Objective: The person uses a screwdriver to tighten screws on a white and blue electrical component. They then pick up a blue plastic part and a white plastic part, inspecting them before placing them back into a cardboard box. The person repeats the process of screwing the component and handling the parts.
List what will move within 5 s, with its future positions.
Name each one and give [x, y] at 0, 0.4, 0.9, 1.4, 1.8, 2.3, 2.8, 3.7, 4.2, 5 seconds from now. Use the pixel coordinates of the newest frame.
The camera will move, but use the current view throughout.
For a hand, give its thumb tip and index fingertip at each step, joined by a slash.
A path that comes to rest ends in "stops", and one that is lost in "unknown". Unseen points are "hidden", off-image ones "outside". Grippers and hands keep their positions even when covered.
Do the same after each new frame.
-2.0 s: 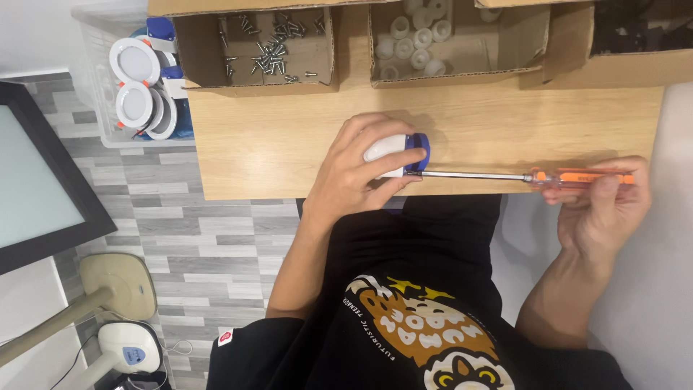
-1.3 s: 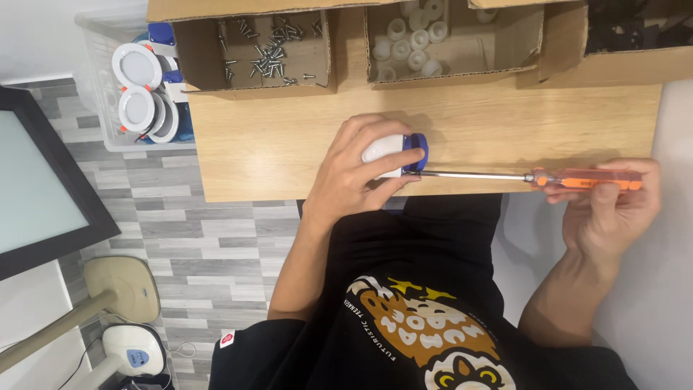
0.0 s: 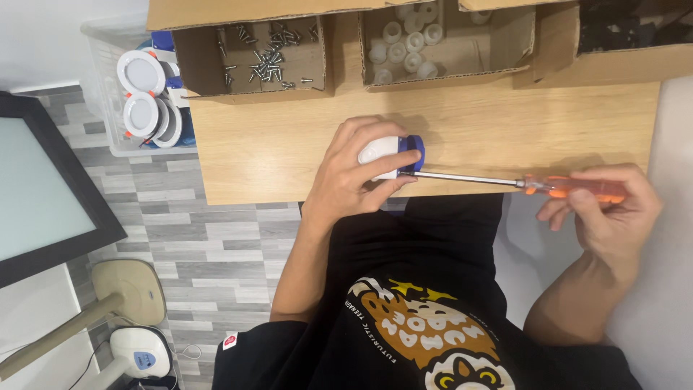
blue socket cap with black terminal block: [412, 154] [417, 152] [428, 147] [425, 146] [421, 146] [398, 148] [396, 149] [408, 153] [412, 149] [412, 149]
left hand: [415, 176]/[418, 156] [419, 172]/[422, 156] [421, 164]/[425, 150] [421, 163]/[423, 149] [422, 165]/[422, 150] [402, 164]/[405, 153] [403, 166]/[405, 154] [413, 170]/[413, 157] [403, 166]/[416, 155] [401, 167]/[417, 153]
right hand: [574, 186]/[579, 179] [561, 221]/[575, 191] [558, 194]/[570, 179] [572, 165]/[563, 166] [561, 190]/[591, 176] [584, 191]/[587, 185] [588, 186]/[573, 188] [560, 197]/[576, 185] [574, 185]/[570, 177] [572, 195]/[584, 181]

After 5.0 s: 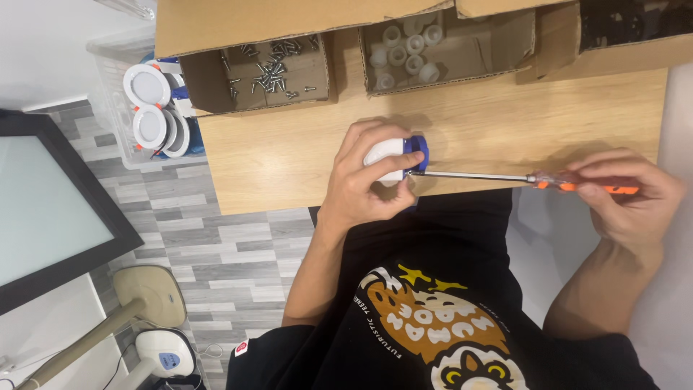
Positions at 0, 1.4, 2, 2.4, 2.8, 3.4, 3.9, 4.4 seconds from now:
orange-handled screwdriver: [530, 179] [527, 178] [535, 181] [537, 183] [545, 179] [554, 163] [553, 175] [539, 177]
white plastic socket housing: [386, 159] [388, 159] [388, 160] [387, 163] [390, 161] [390, 161] [388, 175] [384, 171]
blue socket cap with black terminal block: [416, 155] [422, 154] [422, 157] [418, 159] [421, 161] [421, 161] [416, 170] [410, 164]
small metal screw: [412, 173] [408, 173] [416, 175] [416, 177] [311, 116] hidden hidden hidden
left hand: [406, 171]/[421, 158] [415, 168]/[424, 159] [419, 172]/[422, 160] [415, 174]/[413, 172] [311, 117]/[306, 121] [411, 181]/[394, 133] [424, 184]/[409, 148] [421, 191]/[405, 172]
right hand: [577, 186]/[589, 172] [600, 167]/[584, 154] [580, 201]/[601, 190] [587, 203]/[607, 191] [598, 196]/[616, 187] [610, 196]/[632, 182] [629, 179]/[647, 168] [617, 181]/[628, 170]

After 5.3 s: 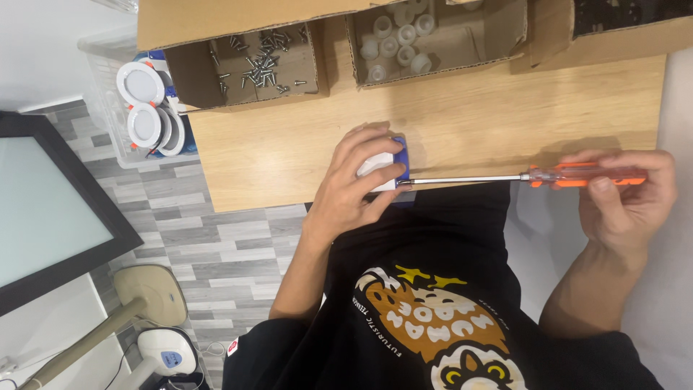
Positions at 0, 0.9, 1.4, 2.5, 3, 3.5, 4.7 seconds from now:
right hand: [597, 177]/[609, 164] [571, 194]/[593, 184] [568, 171]/[570, 164] [563, 192]/[592, 174] [568, 178]/[574, 166] [572, 162]/[565, 158] [590, 191]/[590, 182]

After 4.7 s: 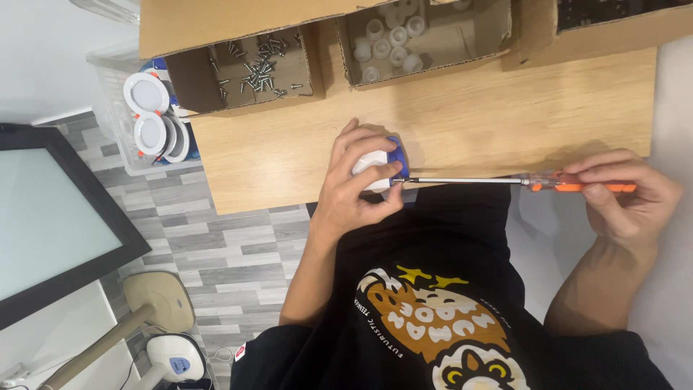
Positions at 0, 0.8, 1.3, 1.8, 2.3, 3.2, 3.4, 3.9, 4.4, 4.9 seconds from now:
orange-handled screwdriver: [524, 181] [537, 162] [520, 149] [492, 139] [480, 141] [476, 167] [476, 167] [476, 167] [450, 143] [502, 120]
white plastic socket housing: [371, 170] [371, 172] [378, 172] [385, 171] [391, 174] [389, 163] stops
blue socket cap with black terminal block: [398, 159] [400, 167] [403, 167] [407, 164] [398, 168] [426, 235] [432, 275] hidden hidden hidden
small metal screw: [401, 180] [312, 121] hidden hidden hidden hidden hidden hidden hidden hidden
thin black gasket: hidden hidden hidden hidden hidden hidden [439, 205] [669, 72] hidden hidden
left hand: [402, 178]/[398, 170] [307, 122]/[303, 129] [411, 191]/[397, 140] [432, 196]/[413, 137] [424, 191]/[416, 146] [451, 285]/[442, 240] [453, 292]/[439, 257] unknown
right hand: [586, 185]/[586, 176] [602, 171]/[604, 165] [567, 159]/[569, 157] [518, 148]/[515, 148] [483, 153]/[495, 146] [441, 191]/[440, 183] [447, 197]/[450, 196] outside [431, 166]/[433, 143] [480, 122]/[470, 114]

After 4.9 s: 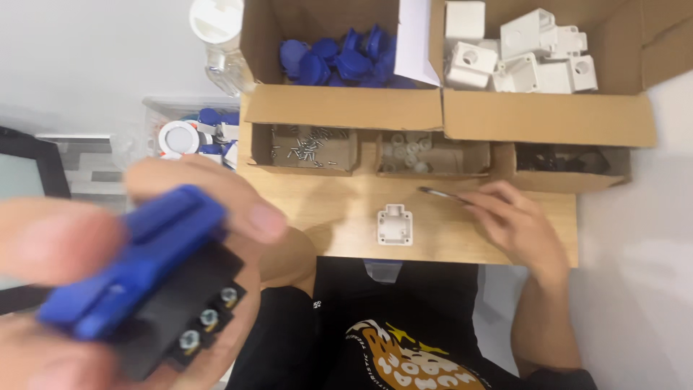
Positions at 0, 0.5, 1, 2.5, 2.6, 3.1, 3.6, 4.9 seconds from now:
orange-handled screwdriver: [482, 208] [651, 121] [568, 127] [554, 140] [555, 131] [556, 128] [515, 123] [572, 151]
blue socket cap with black terminal block: [146, 284] [236, 204] [369, 111] [352, 121] [360, 124] [390, 109] [374, 92] [387, 116]
left hand: [109, 380]/[163, 327] [152, 261]/[276, 183] [349, 89]/[407, 68] [337, 88]/[390, 83] [345, 94]/[400, 88] [388, 80]/[430, 80] [371, 55]/[407, 50] [363, 96]/[417, 68]
right hand: [468, 206]/[462, 199] [633, 132]/[651, 103] [563, 94]/[494, 123] [552, 112]/[492, 129] [553, 103]/[488, 124] [539, 109]/[491, 119] [513, 95]/[468, 108] [542, 130]/[504, 138]

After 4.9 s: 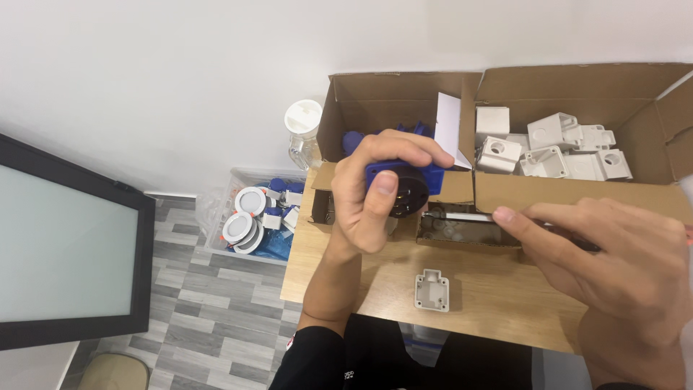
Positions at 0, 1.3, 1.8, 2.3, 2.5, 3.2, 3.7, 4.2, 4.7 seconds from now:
orange-handled screwdriver: [563, 225] [530, 211] [574, 204] [637, 205] [648, 211] [631, 242] [610, 247] [607, 254] [588, 249]
blue socket cap with black terminal block: [404, 187] [403, 177] [407, 158] [347, 168] [381, 185] [397, 226] [407, 230] [395, 230] [408, 202]
left hand: [388, 175]/[424, 162] [390, 161]/[419, 152] [385, 141]/[412, 135] [320, 172]/[342, 142] [380, 212]/[372, 163] [431, 272]/[406, 203] [422, 295]/[415, 187] [451, 261]/[424, 201] [441, 231]/[423, 174]
right hand: [535, 208]/[501, 211] [503, 203]/[480, 207] [540, 194]/[517, 184] [612, 207]/[619, 180] [617, 203]/[629, 175] [611, 231]/[616, 206] [583, 244]/[593, 220] [574, 246]/[582, 227] [559, 238]/[566, 221]

